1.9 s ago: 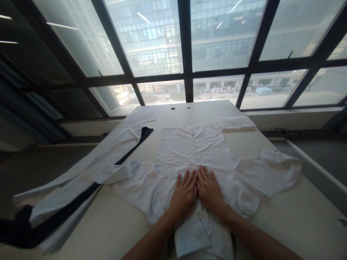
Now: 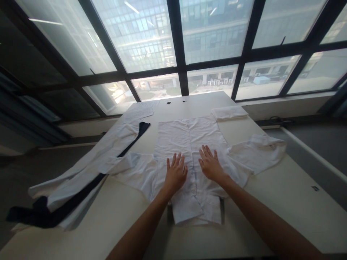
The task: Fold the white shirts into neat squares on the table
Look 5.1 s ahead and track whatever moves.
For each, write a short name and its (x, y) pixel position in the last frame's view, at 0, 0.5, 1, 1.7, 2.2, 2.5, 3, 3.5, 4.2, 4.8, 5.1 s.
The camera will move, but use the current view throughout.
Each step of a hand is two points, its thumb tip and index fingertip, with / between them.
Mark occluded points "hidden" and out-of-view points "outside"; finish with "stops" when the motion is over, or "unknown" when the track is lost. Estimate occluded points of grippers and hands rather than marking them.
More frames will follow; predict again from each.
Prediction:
left hand: (185, 166)/(185, 156) (191, 164)/(193, 154) (191, 165)/(193, 155) (191, 165)/(191, 155) (184, 165)/(182, 154) (176, 164)/(173, 155) (174, 164)/(171, 156) (173, 165)/(171, 156) (182, 168)/(182, 157) (184, 172)/(186, 161) (184, 172)/(186, 161)
right hand: (200, 159)/(199, 150) (193, 160)/(192, 151) (193, 160)/(192, 152) (193, 160)/(194, 150) (204, 156)/(206, 146) (207, 155)/(208, 145) (209, 153)/(212, 144) (210, 153)/(212, 145) (203, 154)/(205, 145) (189, 152)/(191, 144) (207, 141)/(209, 134)

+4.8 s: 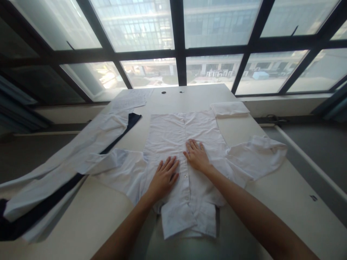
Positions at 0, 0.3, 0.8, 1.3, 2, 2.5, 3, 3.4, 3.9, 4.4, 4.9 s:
left hand: (177, 174)/(180, 161) (177, 174)/(180, 161) (176, 173)/(179, 161) (171, 165)/(172, 154) (180, 150)/(182, 141) (188, 143)/(190, 133) (176, 138)/(174, 131) (162, 136)/(159, 130) (162, 136)/(159, 130) (162, 136)/(159, 130) (168, 133)/(166, 126)
right hand: (184, 152)/(187, 142) (204, 140)/(207, 132) (205, 139)/(208, 132) (204, 139)/(207, 132) (193, 142)/(194, 133) (190, 140)/(189, 133) (201, 137)/(202, 130) (207, 136)/(209, 128) (207, 136)/(209, 128) unknown

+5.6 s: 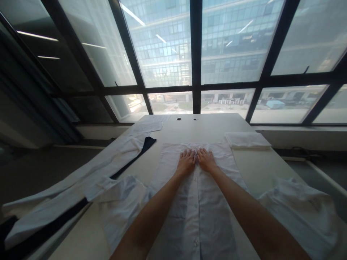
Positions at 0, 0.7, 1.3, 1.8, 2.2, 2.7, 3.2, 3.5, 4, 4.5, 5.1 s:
left hand: (196, 158)/(195, 152) (195, 145)/(193, 146) (192, 143)/(192, 143) (194, 146)/(197, 146) (199, 153)/(201, 148) (201, 153)/(200, 146) (201, 151)/(201, 144) (196, 148)/(197, 139) (194, 155)/(197, 150) (186, 145)/(187, 140) (186, 161)/(188, 152)
right hand: (198, 156)/(197, 151) (197, 156)/(197, 150) (198, 156)/(197, 150) (202, 154)/(202, 149) (200, 156)/(200, 148) (216, 149)/(218, 143) (202, 155)/(201, 148) (197, 157)/(196, 150) stops

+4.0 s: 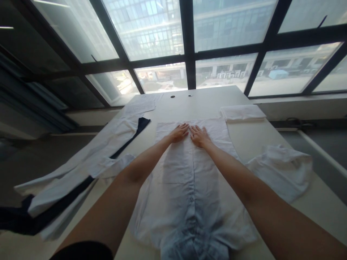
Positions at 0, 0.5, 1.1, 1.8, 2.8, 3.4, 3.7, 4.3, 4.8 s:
left hand: (187, 132)/(190, 127) (179, 124)/(180, 119) (180, 138)/(182, 130) (167, 130)/(165, 124) (183, 168)/(181, 155) (178, 175)/(177, 162) unknown
right hand: (190, 135)/(189, 128) (191, 134)/(189, 128) (191, 135)/(189, 128) (191, 134)/(190, 128) (191, 134)/(190, 127) (191, 134)/(190, 128) (193, 131)/(191, 124) (181, 164)/(183, 151) (195, 172)/(195, 157)

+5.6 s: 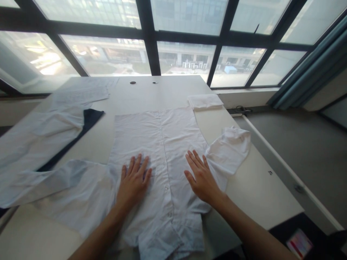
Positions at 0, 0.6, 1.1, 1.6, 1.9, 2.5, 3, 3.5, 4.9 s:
left hand: (149, 170)/(147, 158) (146, 170)/(147, 158) (149, 171)/(150, 159) (156, 176)/(155, 161) (155, 175)/(155, 160) (155, 175)/(155, 159) (155, 175)/(155, 160) (155, 175)/(155, 160) (149, 165)/(139, 158)
right hand: (186, 171)/(184, 154) (179, 171)/(177, 157) (187, 167)/(186, 153) (167, 174)/(166, 159) (179, 168)/(177, 154) (232, 140)/(231, 127) (239, 135)/(239, 127) (245, 124)/(243, 124) (215, 181)/(229, 165)

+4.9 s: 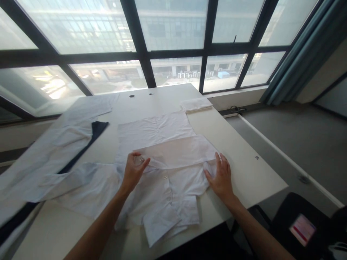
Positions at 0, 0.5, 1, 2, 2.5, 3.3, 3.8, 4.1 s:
left hand: (148, 159)/(140, 155) (122, 134)/(113, 129) unknown
right hand: (207, 168)/(216, 153) (209, 170)/(217, 153) (202, 168)/(199, 156) (198, 138)/(195, 140) (198, 138)/(196, 140) (198, 140)/(198, 142) (199, 140)/(198, 141) (201, 137)/(199, 138)

